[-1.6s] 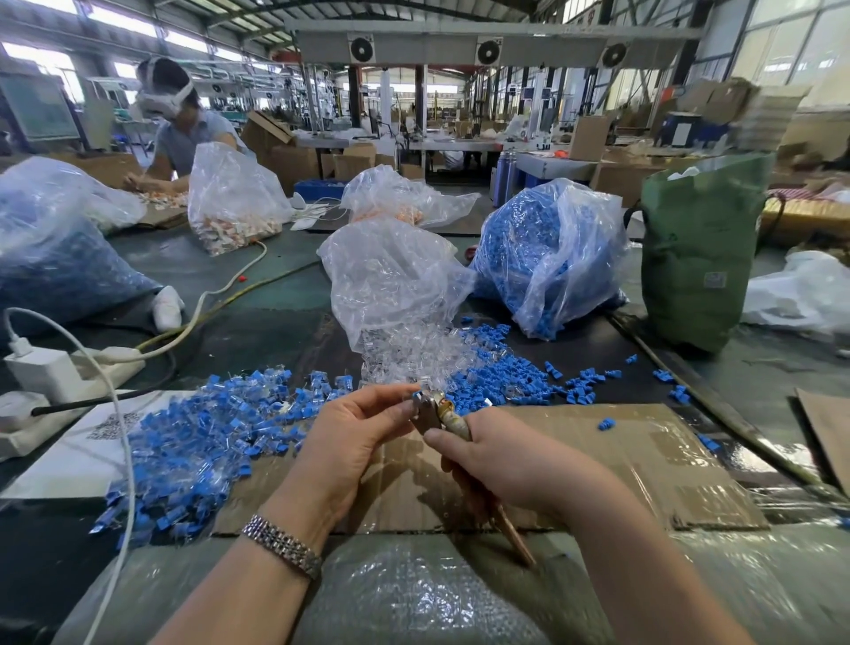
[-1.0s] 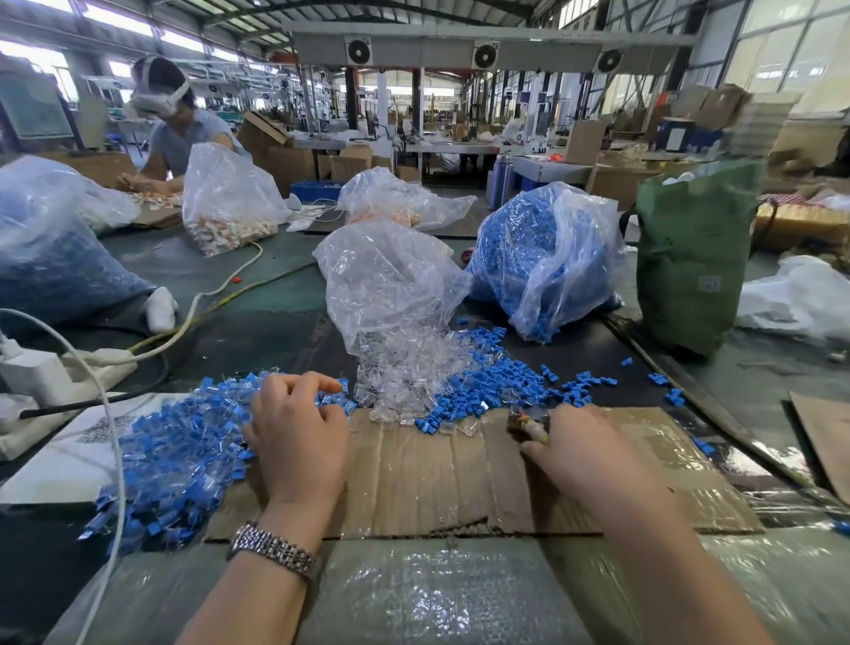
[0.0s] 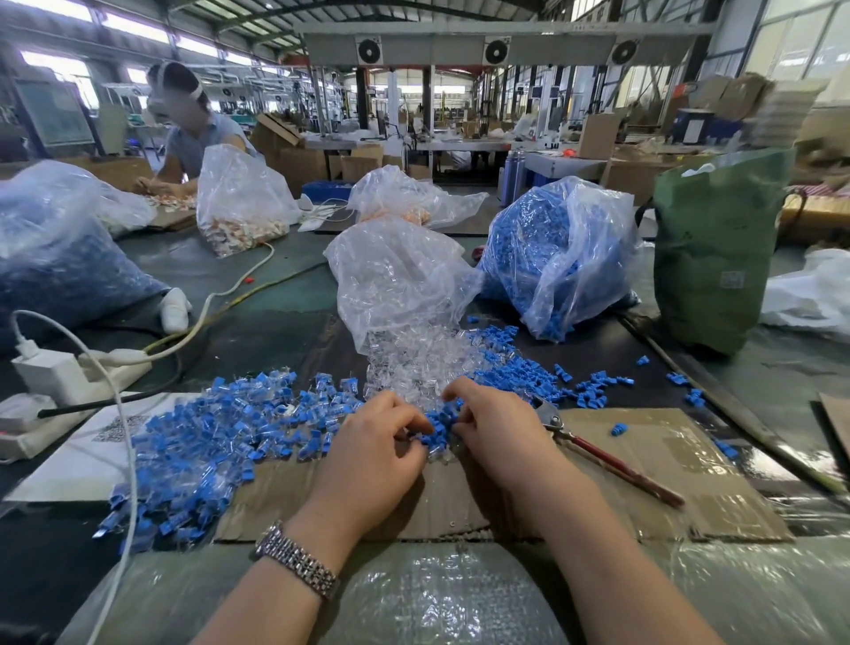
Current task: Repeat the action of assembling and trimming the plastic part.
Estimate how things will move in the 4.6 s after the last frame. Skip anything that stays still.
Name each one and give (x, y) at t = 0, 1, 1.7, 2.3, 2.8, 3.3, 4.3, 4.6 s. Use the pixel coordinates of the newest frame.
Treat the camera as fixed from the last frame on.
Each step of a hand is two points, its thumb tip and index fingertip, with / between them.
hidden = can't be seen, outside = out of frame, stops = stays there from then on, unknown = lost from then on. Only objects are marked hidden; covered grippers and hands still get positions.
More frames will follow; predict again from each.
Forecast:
red-handled cutting pliers: (584, 446) (584, 446) (527, 437) (481, 430) (453, 429) (474, 411) (578, 446) (578, 446)
small blue plastic piece: hidden (428, 405) (425, 407) (411, 387) (416, 397) (377, 384) hidden hidden
left hand: (424, 439)/(435, 433) (423, 420)/(432, 406) (416, 420)/(424, 402) (401, 402)/(407, 386) (416, 408)/(420, 392) (380, 392)/(381, 383) (322, 395)/(331, 376) (357, 398)/(368, 388)
right hand: (456, 425)/(442, 399) (438, 404)/(432, 399) (484, 409)/(518, 390) (462, 453)/(483, 473) (427, 440)/(446, 471) (446, 412)/(471, 451) (486, 400)/(476, 396) (464, 408)/(455, 407)

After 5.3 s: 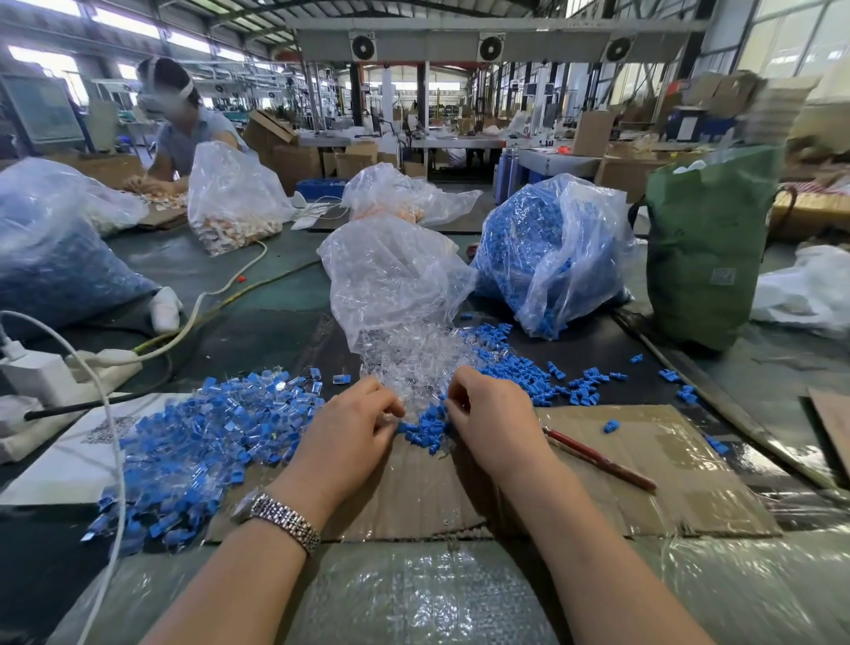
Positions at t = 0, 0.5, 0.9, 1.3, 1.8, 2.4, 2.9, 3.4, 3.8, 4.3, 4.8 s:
red-handled cutting pliers: (571, 446) (571, 446) (571, 446) (571, 446) (571, 446) (470, 404) (440, 410) (434, 411) (512, 403) (570, 440) (570, 440)
small blue plastic piece: hidden (420, 386) (415, 397) (415, 392) (414, 392) (406, 375) (410, 382) (407, 386) hidden hidden hidden
small clear plastic piece: hidden (410, 394) (408, 399) (407, 387) (403, 391) (396, 377) hidden hidden hidden hidden hidden
left hand: (397, 420)/(402, 419) (406, 394)/(408, 397) (407, 390)/(413, 394) (409, 407)/(416, 389) (406, 409)/(412, 393) (401, 392)/(407, 376) (405, 399)/(411, 382) (404, 400)/(410, 385) (334, 391)/(343, 382) (406, 433)/(419, 424) (459, 453)/(448, 434)
right hand: (446, 396)/(453, 401) (426, 387)/(426, 386) (418, 399)/(418, 396) (423, 393)/(421, 391) (454, 389)/(473, 373) (455, 420)/(474, 441) (423, 419)/(440, 443) (406, 406)/(439, 450) (502, 410)/(523, 399) (460, 412)/(432, 404) (439, 419)/(436, 412)

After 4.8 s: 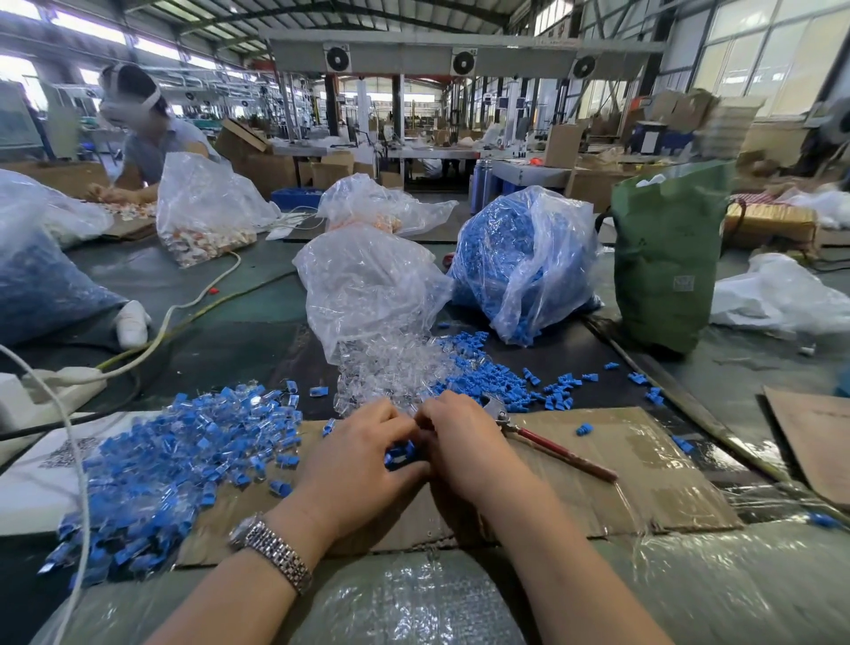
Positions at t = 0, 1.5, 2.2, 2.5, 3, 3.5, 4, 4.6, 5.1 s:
red-handled cutting pliers: (534, 439) (534, 439) (492, 432) (476, 415) (412, 423) (402, 431) (490, 435) (553, 461) (553, 461)
small blue plastic piece: hidden (400, 402) (398, 405) (385, 388) (382, 390) (380, 403) hidden hidden hidden
left hand: (437, 461)/(427, 443) (392, 395)/(404, 403) (390, 421)/(399, 409) (377, 404)/(385, 391) (377, 405)/(385, 387) (381, 406)/(387, 392) (322, 411)/(336, 407) (380, 425)/(394, 414) (395, 435)/(393, 427)
right hand: (417, 429)/(414, 421) (408, 403)/(406, 403) (475, 445)/(515, 418) (473, 428)/(492, 447) (410, 447)/(413, 459) (379, 430)/(408, 466) (476, 450)/(516, 436) (440, 405)/(439, 403) (428, 403)/(425, 398)

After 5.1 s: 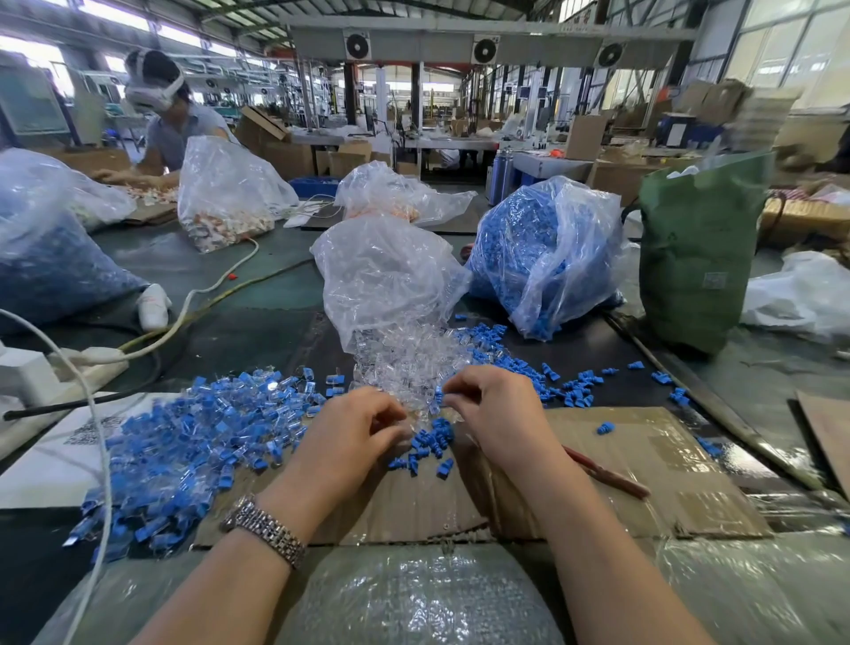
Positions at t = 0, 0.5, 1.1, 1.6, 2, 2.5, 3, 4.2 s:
red-handled cutting pliers: (584, 463) (584, 463) (584, 463) (584, 463) (513, 427) (448, 418) (435, 414) (604, 465)
small blue plastic piece: (440, 398) (414, 393) (412, 398) (411, 404) (407, 390) (394, 371) (405, 386) hidden
small clear plastic piece: hidden (408, 398) (404, 398) (403, 402) (396, 390) (388, 378) hidden hidden
left hand: (411, 426)/(409, 418) (409, 410)/(408, 393) (404, 412)/(415, 398) (408, 414)/(421, 398) (398, 402)/(407, 388) (389, 384)/(398, 370) (404, 399)/(411, 386) (402, 419)/(408, 423)
right hand: (446, 395)/(443, 390) (421, 394)/(415, 389) (419, 398)/(416, 398) (419, 404)/(414, 402) (492, 453)/(531, 430) (437, 444)/(453, 462) (415, 431)/(432, 461) (489, 396)/(467, 394)

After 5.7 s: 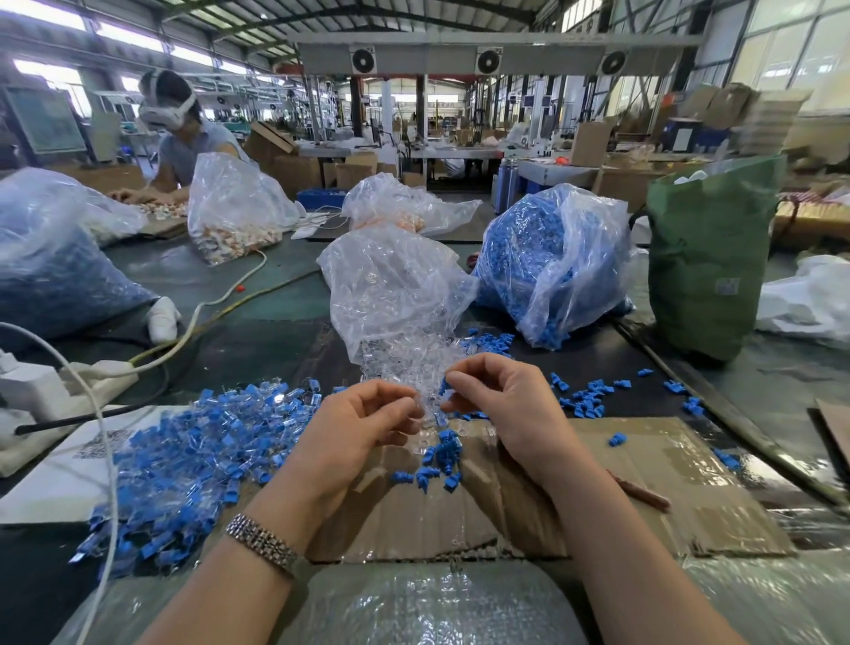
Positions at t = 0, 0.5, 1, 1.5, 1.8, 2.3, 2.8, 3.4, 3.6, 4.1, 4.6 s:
red-handled cutting pliers: (630, 488) (630, 488) (630, 488) (630, 488) (584, 462) (514, 421) (455, 430) (492, 409) (542, 421) (605, 469) (605, 469)
small blue plastic piece: (444, 386) (426, 393) (422, 400) (420, 402) (419, 398) (407, 384) (414, 393) hidden hidden hidden hidden
left hand: (412, 408)/(417, 399) (414, 416)/(417, 401) (415, 414)/(429, 402) (415, 415)/(425, 402) (410, 413)/(418, 397) (400, 401)/(408, 384) (410, 408)/(418, 389) (384, 391)/(385, 383) (345, 407)/(362, 398) (425, 435)/(430, 429) (404, 414)/(413, 404)
right hand: (449, 378)/(447, 375) (429, 385)/(427, 385) (427, 396)/(427, 396) (423, 400)/(426, 402) (467, 406)/(495, 394) (494, 441)/(516, 459) (434, 446)/(445, 467) (462, 416)/(484, 448) (519, 431)/(561, 440) (470, 436)/(439, 429) (454, 428)/(455, 423)

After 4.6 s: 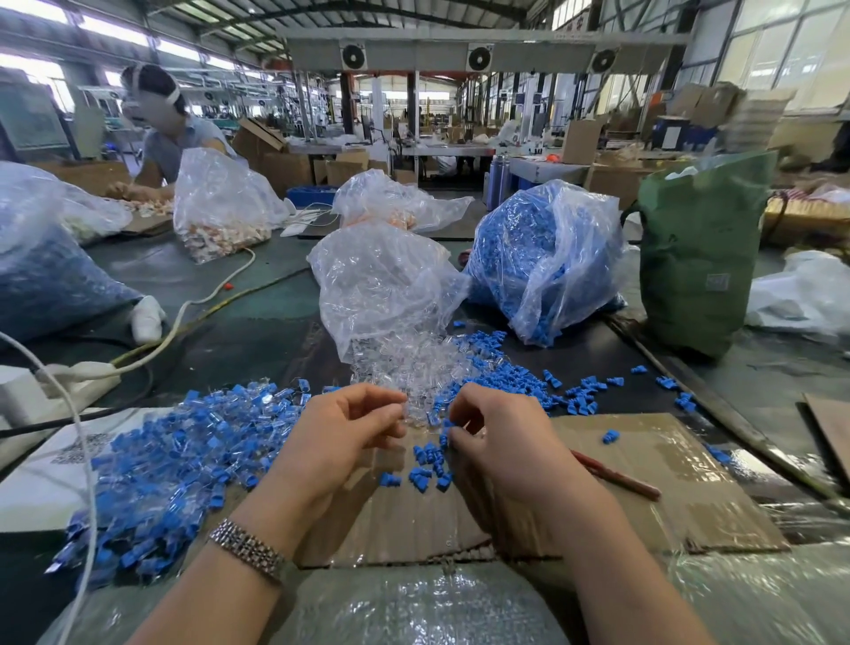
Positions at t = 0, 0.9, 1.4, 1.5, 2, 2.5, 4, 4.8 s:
red-handled cutting pliers: (594, 465) (594, 465) (516, 433) (516, 435) (415, 413) (423, 414) (493, 450) (493, 450)
small blue plastic piece: (448, 427) (423, 413) (406, 393) (402, 389) (385, 375) (398, 390) hidden hidden
small clear plastic piece: (404, 404) (417, 414) (400, 400) (396, 396) (382, 383) hidden hidden hidden
left hand: (395, 414)/(404, 403) (412, 429)/(426, 412) (396, 409)/(402, 396) (393, 404)/(397, 390) (382, 390)/(385, 370) (395, 403)/(401, 386) (422, 429)/(432, 420) (413, 417)/(411, 417)
right hand: (445, 426)/(447, 422) (429, 414)/(426, 406) (482, 455)/(540, 428) (501, 456)/(543, 451) (417, 428)/(431, 454) (411, 417)/(427, 455) (473, 418)/(496, 397) (443, 392)/(443, 388)

